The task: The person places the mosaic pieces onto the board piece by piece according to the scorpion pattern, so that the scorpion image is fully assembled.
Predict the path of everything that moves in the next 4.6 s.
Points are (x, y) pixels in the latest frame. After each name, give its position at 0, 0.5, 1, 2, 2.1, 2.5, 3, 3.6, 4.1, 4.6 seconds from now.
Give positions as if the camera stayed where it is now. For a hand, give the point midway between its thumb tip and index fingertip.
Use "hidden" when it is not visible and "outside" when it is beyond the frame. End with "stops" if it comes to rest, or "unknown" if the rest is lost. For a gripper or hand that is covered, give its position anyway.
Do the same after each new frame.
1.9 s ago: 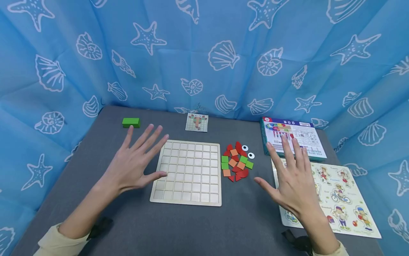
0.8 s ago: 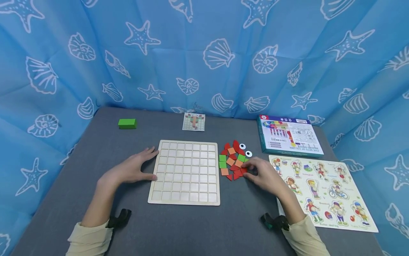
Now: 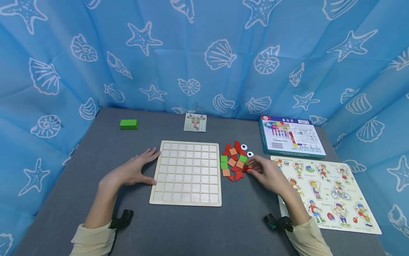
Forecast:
red quarter-circle tile: (246, 169) (225, 158) (214, 155) stops
green square tile: (224, 159) (224, 159) (224, 159) (223, 159) (223, 159) (224, 159) (221, 155) (204, 157) stops
right hand: (250, 168) (231, 158) (220, 153) (227, 157) (227, 158) (226, 159) (226, 154) (214, 154) (209, 156) (221, 150)

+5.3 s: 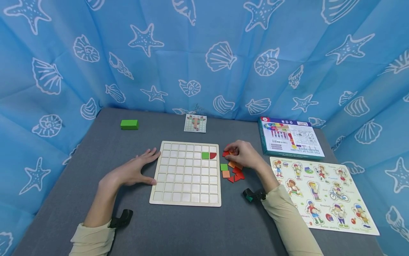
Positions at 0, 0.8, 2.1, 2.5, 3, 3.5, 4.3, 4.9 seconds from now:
red quarter-circle tile: (226, 154) (223, 151) (206, 149) stops
round eye tile: (243, 148) (243, 148) (243, 148) (243, 148) (243, 148) (244, 148) (227, 147) (202, 147)
right hand: (230, 155) (228, 151) (211, 147) (219, 147) (245, 144) (248, 148) (232, 145) (205, 144)

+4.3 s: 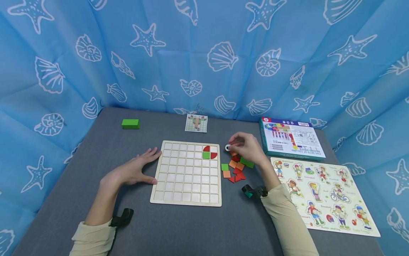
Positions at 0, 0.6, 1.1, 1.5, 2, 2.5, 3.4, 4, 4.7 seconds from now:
round eye tile: (228, 147) (203, 147) (198, 147) stops
red quarter-circle tile: (238, 145) (238, 145) (238, 145) (238, 145) (238, 146) (238, 146) (234, 144) (208, 148) (198, 154)
right hand: (233, 145) (206, 144) (202, 146) (204, 146) (224, 144) (242, 143) (238, 142) (213, 148) (201, 154)

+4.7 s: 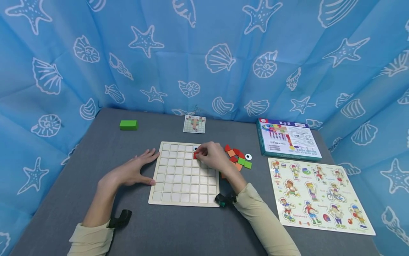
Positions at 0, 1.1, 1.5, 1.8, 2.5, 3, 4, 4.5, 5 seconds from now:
orange square tile: (231, 153) (231, 153) (231, 153) (232, 153) (222, 152) (197, 155) (189, 155) stops
right hand: (199, 155) (227, 151) (235, 153) (235, 153) (227, 152) (202, 156) (194, 158) (212, 155) (231, 148)

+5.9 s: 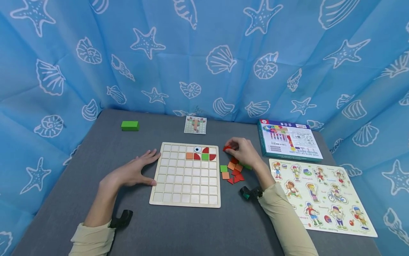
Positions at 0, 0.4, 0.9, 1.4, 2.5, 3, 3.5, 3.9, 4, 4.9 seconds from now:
red quarter-circle tile: (228, 147) (212, 148) (189, 152) (182, 155) stops
green square tile: (242, 162) (242, 162) (242, 162) (242, 162) (242, 162) (242, 162) (242, 162) (242, 162) (243, 163) (214, 156)
right hand: (229, 149) (215, 149) (193, 152) (184, 156) (197, 157) (227, 156) (245, 161) (245, 163) (246, 163) (219, 157)

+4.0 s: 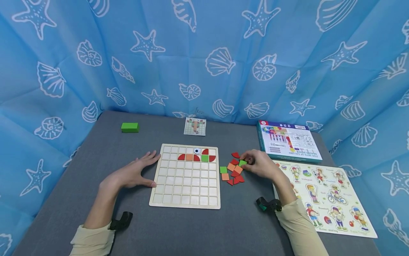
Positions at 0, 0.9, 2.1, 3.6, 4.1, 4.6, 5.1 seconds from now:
green square tile: (242, 164) (213, 157) (174, 156) stops
red quarter-circle tile: (236, 155) (236, 155) (236, 155) (235, 154) (235, 153) (228, 149) (202, 146)
right hand: (245, 164) (219, 158) (177, 158) (240, 155) (240, 155) (229, 149) (204, 147)

